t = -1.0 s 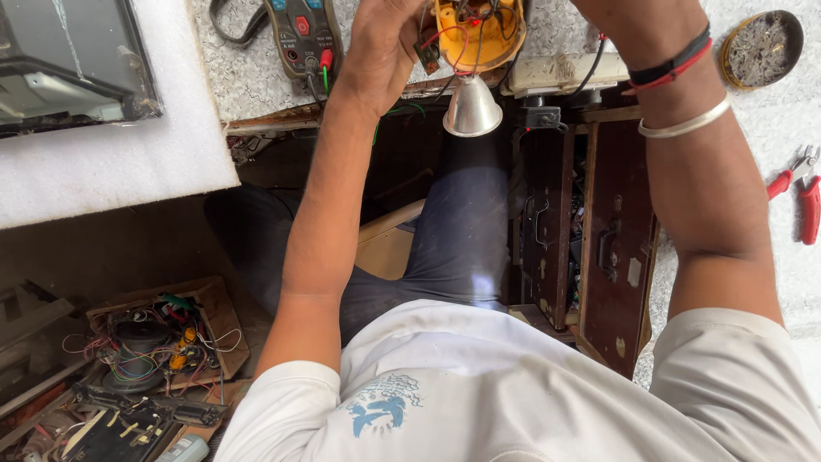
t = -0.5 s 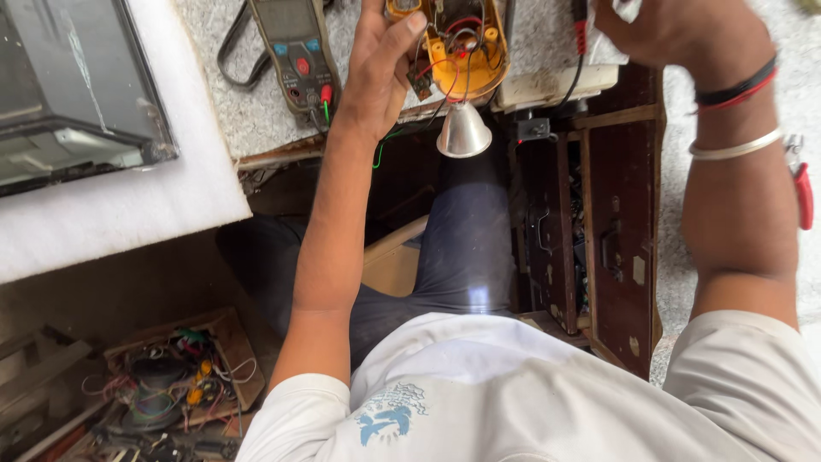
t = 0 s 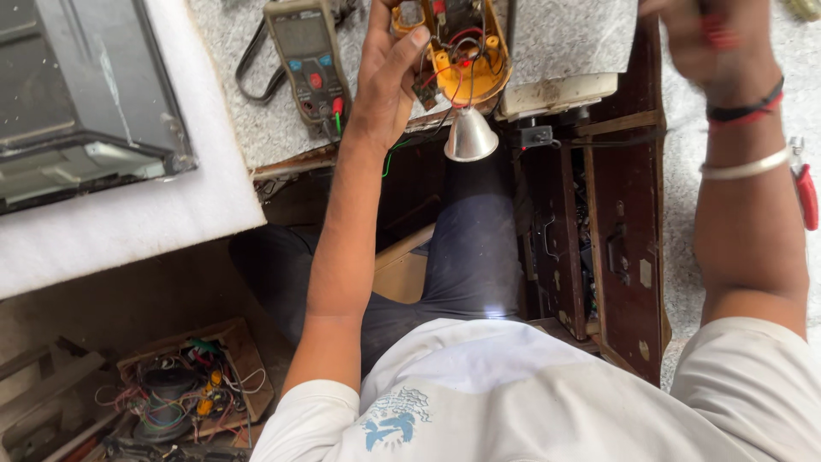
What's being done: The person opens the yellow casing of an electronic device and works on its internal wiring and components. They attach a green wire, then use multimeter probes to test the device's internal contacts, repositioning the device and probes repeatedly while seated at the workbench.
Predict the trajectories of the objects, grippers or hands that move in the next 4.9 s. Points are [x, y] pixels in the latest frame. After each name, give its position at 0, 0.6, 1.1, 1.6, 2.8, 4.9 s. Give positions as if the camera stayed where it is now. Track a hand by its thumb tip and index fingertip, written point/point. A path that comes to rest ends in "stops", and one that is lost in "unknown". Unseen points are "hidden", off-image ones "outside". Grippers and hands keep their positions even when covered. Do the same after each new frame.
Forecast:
open yellow torch with silver reflector: [464, 38] [454, 36] [436, 31] [438, 29] [460, 39] [467, 50]
red and black soldering iron: [715, 23] outside outside outside [731, 130] [681, 30]
left hand: [421, 36]/outside [419, 42]/outside [409, 42]/outside [412, 41]/outside [422, 44]/outside [433, 44]/[424, 14]
right hand: [653, 7]/[655, 7] outside unknown

